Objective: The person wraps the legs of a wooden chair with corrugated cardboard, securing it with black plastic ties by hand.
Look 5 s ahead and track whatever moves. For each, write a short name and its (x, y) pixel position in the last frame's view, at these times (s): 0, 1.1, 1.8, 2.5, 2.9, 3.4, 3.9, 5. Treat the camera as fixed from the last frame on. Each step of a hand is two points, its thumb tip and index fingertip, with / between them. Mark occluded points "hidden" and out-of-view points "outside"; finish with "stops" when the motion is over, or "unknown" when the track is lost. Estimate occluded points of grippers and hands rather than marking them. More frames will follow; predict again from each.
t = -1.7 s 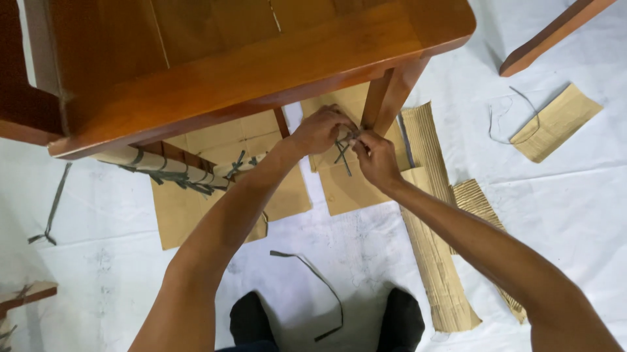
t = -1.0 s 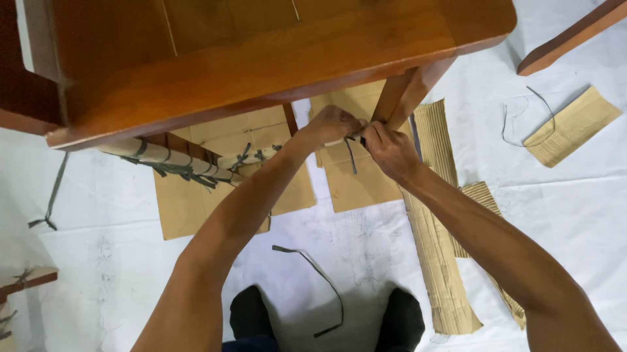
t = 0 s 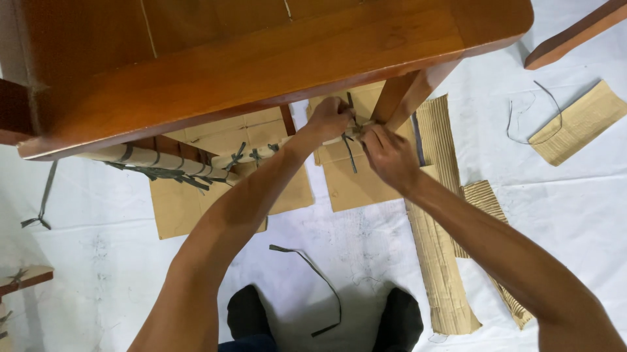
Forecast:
left hand: (351, 111)/(351, 116) (350, 120)/(349, 119) (351, 122)/(350, 121) (347, 121)/(351, 121) (352, 116)/(350, 119) (351, 115)/(348, 119) (351, 124)/(352, 120) (339, 118)/(339, 119)
right hand: (362, 132)/(366, 138) (355, 145)/(356, 146) (355, 140)/(359, 145) (364, 130)/(362, 133) (360, 123)/(363, 126) (355, 126)/(354, 121) (358, 124)/(356, 127) (365, 131)/(363, 130)

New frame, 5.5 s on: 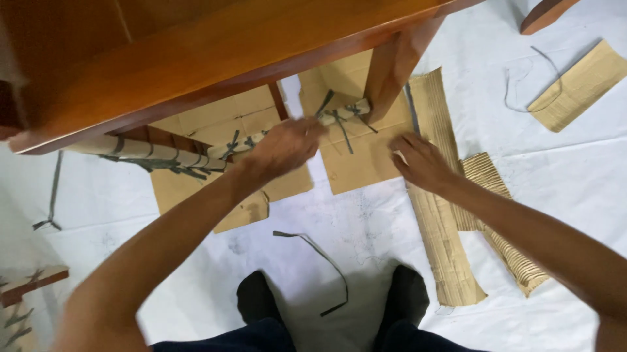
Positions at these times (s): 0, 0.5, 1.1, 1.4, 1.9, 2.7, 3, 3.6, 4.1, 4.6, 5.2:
black plastic tie: (331, 262) (331, 262) (331, 262) (331, 262) (327, 259) (368, 234) (427, 179) (423, 160) (454, 137) (491, 86) (501, 118)
wide pale cardboard strip: (441, 230) (441, 230) (441, 230) (441, 230) (441, 230) (441, 230) (441, 230) (438, 201) (439, 145) (455, 56) (455, 56)
long corrugated cardboard strip: (436, 127) (436, 127) (436, 127) (436, 127) (436, 127) (436, 127) (436, 127) (436, 127) (443, 115) (460, 68) (460, 68)
cross-ribbed cardboard piece: (503, 223) (503, 223) (503, 223) (503, 223) (503, 223) (503, 223) (503, 223) (503, 223) (503, 223) (503, 223) (579, 227)
left hand: (318, 138)/(322, 131) (248, 301)/(250, 294) (259, 259)/(266, 247) (272, 269)/(284, 251) (276, 268)/(289, 244) (286, 245)/(298, 222) (288, 249)/(298, 227) (288, 260)/(299, 239) (286, 260)/(297, 240) (284, 261)/(295, 241) (280, 261)/(292, 243)
right hand: (394, 155)/(393, 148) (394, 226)/(393, 219) (392, 208)/(393, 205) (389, 210)/(389, 207) (373, 233)/(371, 227) (388, 240)/(386, 230) (420, 188)/(437, 178) (418, 186)/(431, 177) (429, 167)/(459, 150) (479, 82)/(498, 79) (586, 251)/(592, 261)

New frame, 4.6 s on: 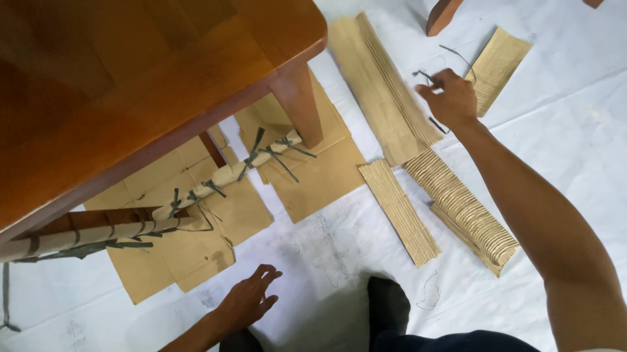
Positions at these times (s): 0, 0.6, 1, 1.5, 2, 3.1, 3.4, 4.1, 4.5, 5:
black plastic tie: (431, 88) (447, 115) (458, 134) (473, 158) (450, 163) (423, 153) (441, 91) (429, 130) (429, 115) (428, 88)
cross-ribbed cardboard piece: (460, 208) (533, 211) (406, 84) (377, 36) stops
narrow corrugated cardboard strip: (400, 212) (400, 212) (400, 212) (400, 212) (406, 161) (389, 69) (385, 67) (362, 42) (376, 27) (376, 27)
left hand: (272, 300)/(279, 276) (269, 300)/(277, 278) (262, 293)/(270, 271) (265, 305)/(272, 286) (266, 300)/(273, 280) (269, 294)/(276, 275) (267, 298)/(274, 279) (267, 294)/(274, 276) (333, 204)/(347, 181) outside
right hand: (418, 88)/(435, 82) (552, 225)/(559, 232) (425, 89)/(429, 91) (466, 194)/(457, 177) (440, 179)/(439, 171) (418, 146)/(429, 135) (432, 111)/(428, 105) (386, 114)/(385, 90) (432, 90)/(423, 72) (432, 69)/(422, 64)

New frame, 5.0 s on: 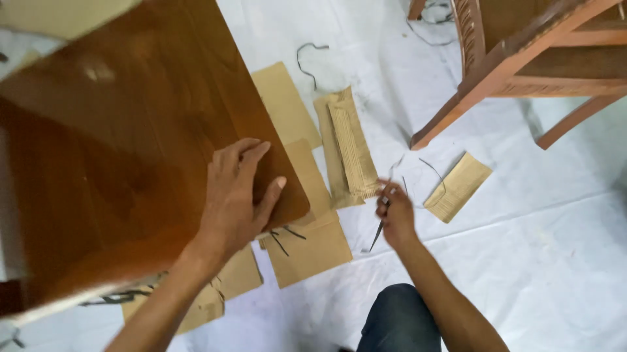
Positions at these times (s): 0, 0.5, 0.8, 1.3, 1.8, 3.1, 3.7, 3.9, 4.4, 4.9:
black plastic tie: (385, 203) (364, 96) (390, 40) (346, 51) (306, 44) (314, 59) (308, 95) (326, 119) (370, 260) (328, 259)
curled black plastic tie: (299, 59) (299, 59) (299, 59) (299, 59) (299, 59) (304, 64) (311, 101) (328, 126) (329, 202) (330, 256)
left hand: (284, 180)/(270, 148) (296, 167)/(281, 138) (297, 145)/(281, 124) (310, 57)/(305, 59) (325, 114)/(295, 104) (345, 122)/(297, 126) (388, 182)/(373, 171) (367, 253)/(363, 240) (377, 229)/(351, 215) (326, 271)/(323, 279)
right hand: (389, 189)/(381, 184) (368, 63)/(360, 61) (385, 44)/(376, 39) (328, 76)/(332, 72) (302, 70)/(305, 64) (309, 83)/(313, 85) (320, 106)/(322, 113) (345, 124)/(348, 130) (360, 228)/(363, 229) (364, 133)/(375, 123)

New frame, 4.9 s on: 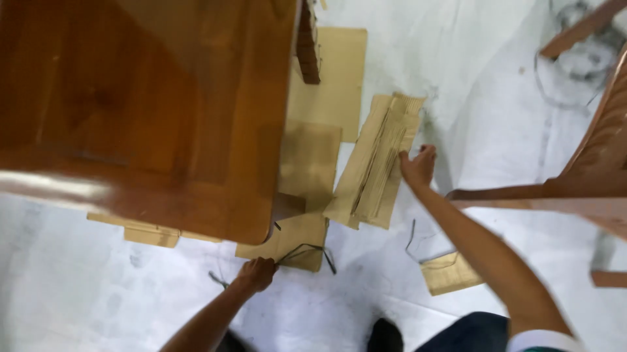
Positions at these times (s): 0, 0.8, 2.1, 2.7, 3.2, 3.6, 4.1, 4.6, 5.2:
black plastic tie: (284, 258) (278, 249) (243, 281) stops
curled black plastic tie: (289, 254) (288, 248) (243, 290) stops
black plastic tie: hidden hidden hidden (244, 267) (244, 267) (244, 267) (244, 267) (244, 267) (257, 263)
long corrugated cardboard strip: (394, 156) (408, 160) outside (195, 285) (214, 259) (227, 246) (227, 240) (249, 222) (248, 225)
left hand: (276, 267)/(270, 272) (267, 261)/(264, 261) (302, 276)/(290, 230) (265, 191)/(261, 186) (286, 204)/(260, 200) (294, 196)/(251, 158) (292, 190)/(254, 161) (259, 208)/(262, 199) (269, 231)/(270, 226)
right hand: (402, 151)/(423, 146) (402, 169)/(406, 173) (351, 227)/(339, 212) (287, 198)/(303, 165) (282, 191)/(292, 159) (295, 186)/(305, 168) (290, 196)/(291, 170) (276, 192)/(296, 158) (264, 202)/(287, 155)

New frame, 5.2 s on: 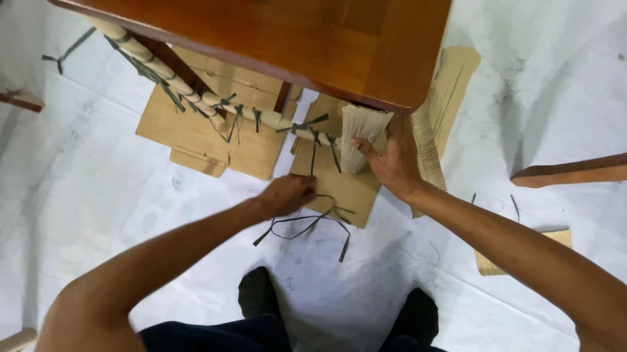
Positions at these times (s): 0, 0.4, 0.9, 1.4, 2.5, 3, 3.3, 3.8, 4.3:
black plastic tie: (328, 200) (414, 125) (398, 134) (369, 111) (363, 120) (357, 147) (336, 148) (341, 146) (343, 161)
long corrugated cardboard strip: (361, 135) (369, 117) (365, 116) (367, 128) stops
left hand: (312, 197)/(313, 194) (392, 140)/(389, 142) (380, 133)/(375, 135) (340, 98)/(338, 108) (324, 93)/(332, 107) (314, 94)/(324, 103) (329, 104)/(347, 112) (356, 130)/(346, 140) (339, 111)/(334, 106)
right hand: (346, 142)/(382, 97) (380, 127)/(393, 101) (406, 102)/(389, 115) (399, 75)/(393, 85) (399, 129)/(410, 137) (380, 123)/(377, 114) (371, 130)/(369, 122) (367, 116)/(368, 111) (357, 130)/(365, 126)

